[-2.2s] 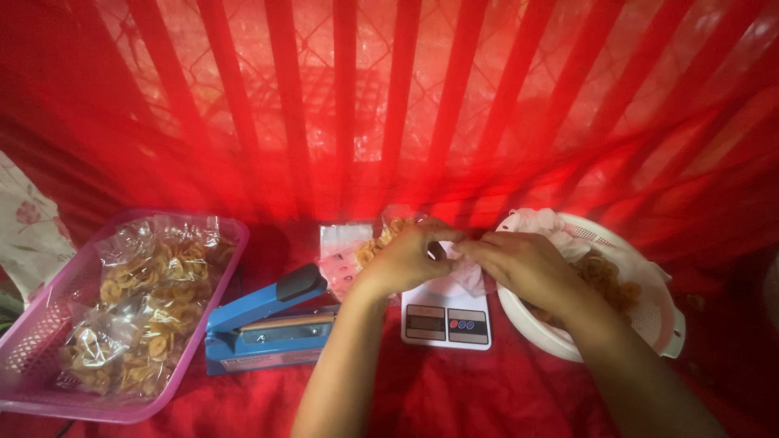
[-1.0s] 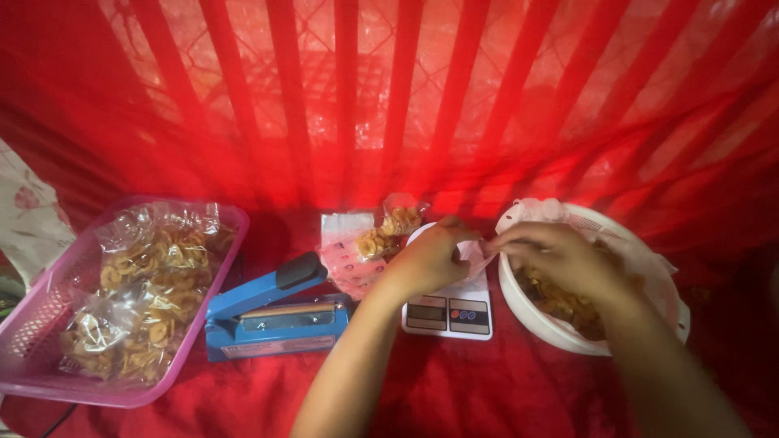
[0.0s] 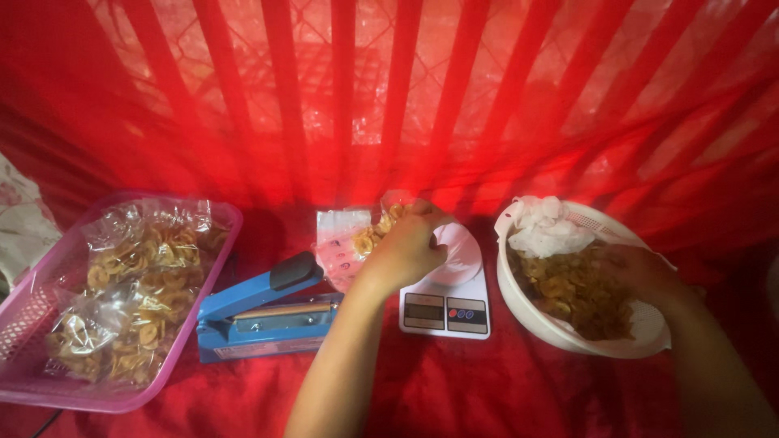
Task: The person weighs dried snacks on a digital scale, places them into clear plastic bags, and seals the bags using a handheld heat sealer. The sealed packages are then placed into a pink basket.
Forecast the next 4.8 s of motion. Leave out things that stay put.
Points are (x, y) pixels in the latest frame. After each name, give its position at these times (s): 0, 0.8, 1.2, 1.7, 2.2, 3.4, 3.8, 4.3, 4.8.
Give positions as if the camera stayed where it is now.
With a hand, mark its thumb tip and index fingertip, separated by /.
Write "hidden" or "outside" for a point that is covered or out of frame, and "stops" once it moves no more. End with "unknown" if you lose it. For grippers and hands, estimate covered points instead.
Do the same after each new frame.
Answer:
small clear plastic bag: (452, 251) (459, 251) (468, 259) (456, 254) (462, 256) (464, 256) (470, 256) (469, 257) (464, 252)
left hand: (440, 250)/(454, 221) (446, 250)/(461, 220) (456, 263)/(472, 234) (447, 257)/(456, 224) (452, 260)/(464, 231) (456, 258)/(469, 226) (467, 263)/(478, 232) (465, 262)/(477, 230) (455, 255)/(472, 230)
right hand: (597, 267)/(595, 260) (575, 270)/(567, 265) (505, 259)/(488, 250) (540, 243)/(538, 233) (562, 274)/(562, 274) (552, 269)/(550, 266) (546, 249)/(536, 243) (560, 235)/(550, 225) (585, 284)/(579, 277)

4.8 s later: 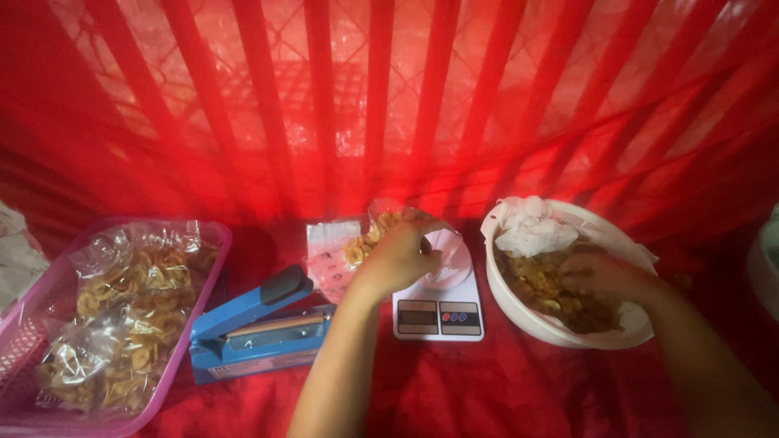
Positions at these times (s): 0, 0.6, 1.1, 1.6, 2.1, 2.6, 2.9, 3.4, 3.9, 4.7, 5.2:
small clear plastic bag: (447, 255) (454, 260) (460, 266) (457, 259) (465, 263) (463, 268) (456, 259) (465, 262) (471, 272) (459, 264) (473, 271)
left hand: (438, 258)/(453, 233) (454, 265)/(463, 237) (463, 273)/(469, 247) (453, 263)/(463, 232) (464, 271)/(474, 236) (473, 277)/(483, 252) (455, 260)/(463, 226) (460, 269)/(472, 236) (474, 279)/(486, 254) (470, 270)/(478, 246) (470, 270)/(480, 239)
right hand: (572, 279)/(565, 272) (602, 232)/(592, 231) (478, 261)/(463, 255) (601, 271)/(600, 266) (594, 254)/(588, 249) (479, 270)/(469, 258) (588, 238)/(581, 230) (596, 277)/(586, 268) (564, 262)/(559, 259) (493, 270)/(477, 258) (486, 279)/(483, 272)

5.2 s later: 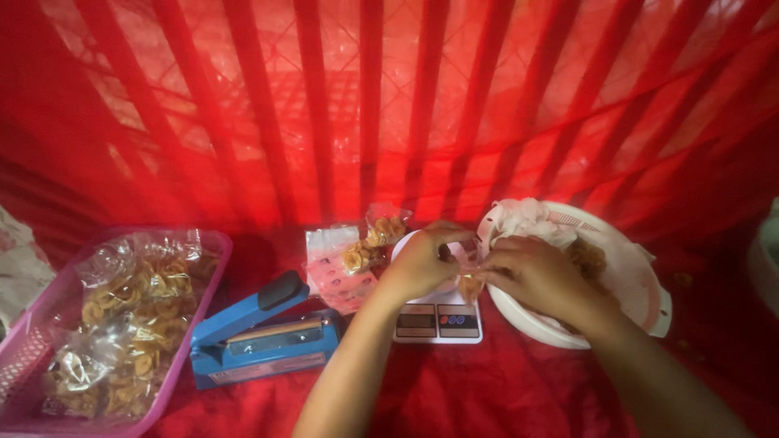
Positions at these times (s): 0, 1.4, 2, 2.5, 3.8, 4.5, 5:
small clear plastic bag: (467, 273) (491, 243) (470, 281) (455, 251) (454, 251) (469, 263) (460, 255)
left hand: (465, 272)/(474, 241) (469, 239)/(472, 215) (457, 248)/(458, 251) (439, 247)/(449, 229) (439, 246)/(454, 229) (461, 261)/(476, 246) (454, 263)/(463, 233)
right hand: (481, 281)/(478, 274) (496, 229)/(480, 214) (470, 272)/(456, 263) (551, 280)/(546, 273) (554, 297)/(552, 285) (490, 247)/(480, 235) (543, 282)/(530, 273)

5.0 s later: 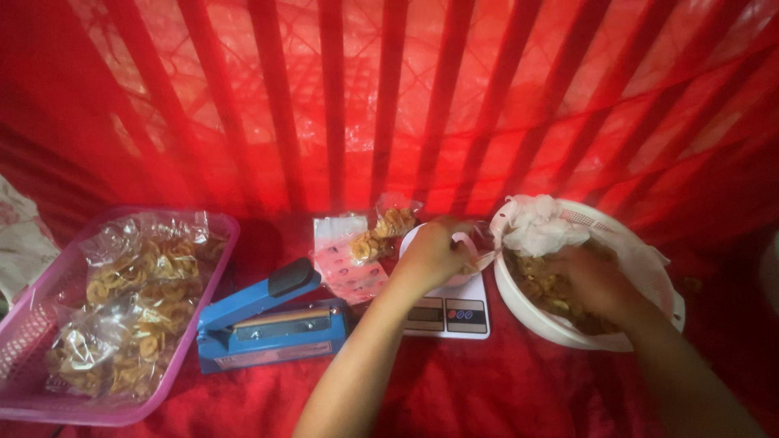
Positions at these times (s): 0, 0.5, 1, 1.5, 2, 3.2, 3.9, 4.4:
small clear plastic bag: (475, 251) (484, 258) (476, 251) (481, 254) (487, 260) (484, 257) (485, 251) (488, 257)
left hand: (469, 259)/(478, 229) (486, 274)/(493, 250) (477, 258)/(484, 237) (472, 260)/(488, 240) (491, 267)/(491, 242) (481, 265)/(491, 237) (476, 258)/(491, 227) (483, 266)/(491, 241)
right hand: (556, 281)/(542, 272) (520, 247)/(510, 230) (542, 298)/(532, 283) (532, 291)/(522, 285) (533, 238)/(527, 229) (575, 264)/(568, 252) (559, 288)/(558, 290) (568, 272)/(563, 267)

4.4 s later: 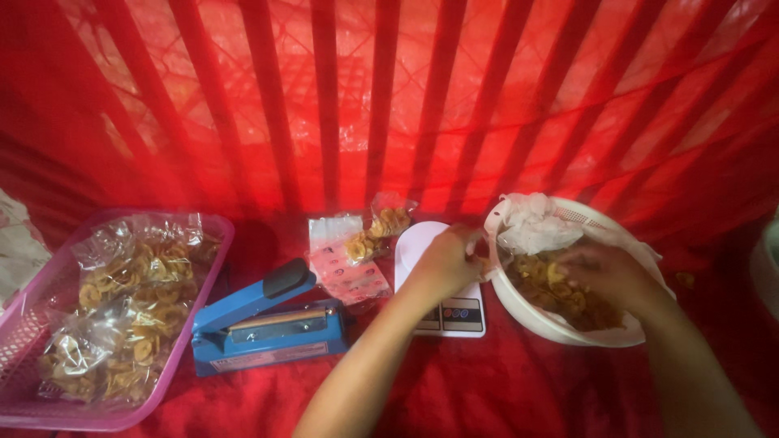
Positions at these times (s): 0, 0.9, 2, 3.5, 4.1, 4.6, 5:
small clear plastic bag: (484, 257) (481, 252) (480, 251) (464, 248) (466, 243) (471, 249) (475, 252)
large yellow banana chip: hidden hidden hidden hidden hidden (570, 263) (563, 245)
left hand: (480, 265)/(488, 241) (478, 258)/(486, 233) (478, 249)/(483, 234) (448, 244)/(454, 231) (452, 231)/(457, 222) (457, 245)/(468, 231) (462, 245)/(470, 231)
right hand: (564, 270)/(559, 265) (546, 298)/(541, 290) (509, 255)/(493, 241) (535, 253)/(532, 243) (588, 292)/(584, 284) (586, 268)/(577, 257) (574, 245)/(561, 241)

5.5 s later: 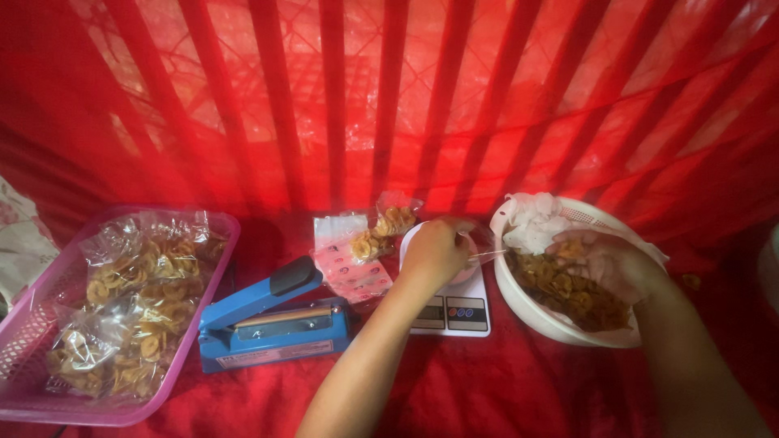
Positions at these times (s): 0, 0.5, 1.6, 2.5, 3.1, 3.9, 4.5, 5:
small clear plastic bag: (477, 248) (503, 266) (499, 247) (495, 251) (474, 252) (449, 253) stops
large yellow banana chip: (565, 248) (547, 240) (502, 228) (498, 224) (504, 214) (465, 236) (456, 236) hidden
left hand: (462, 241)/(472, 228) (510, 267)/(509, 260) (506, 241)/(500, 228) (496, 235)/(494, 230) (467, 240)/(485, 225) (441, 231)/(459, 225) (432, 236)/(454, 231) (437, 237)/(457, 231)
right hand: (582, 252)/(559, 241) (555, 241)/(541, 229) (510, 240)/(501, 219) (532, 233)/(528, 224) (509, 222)/(506, 220) (472, 246)/(477, 235) (464, 242)/(465, 231) (456, 253)/(455, 238)

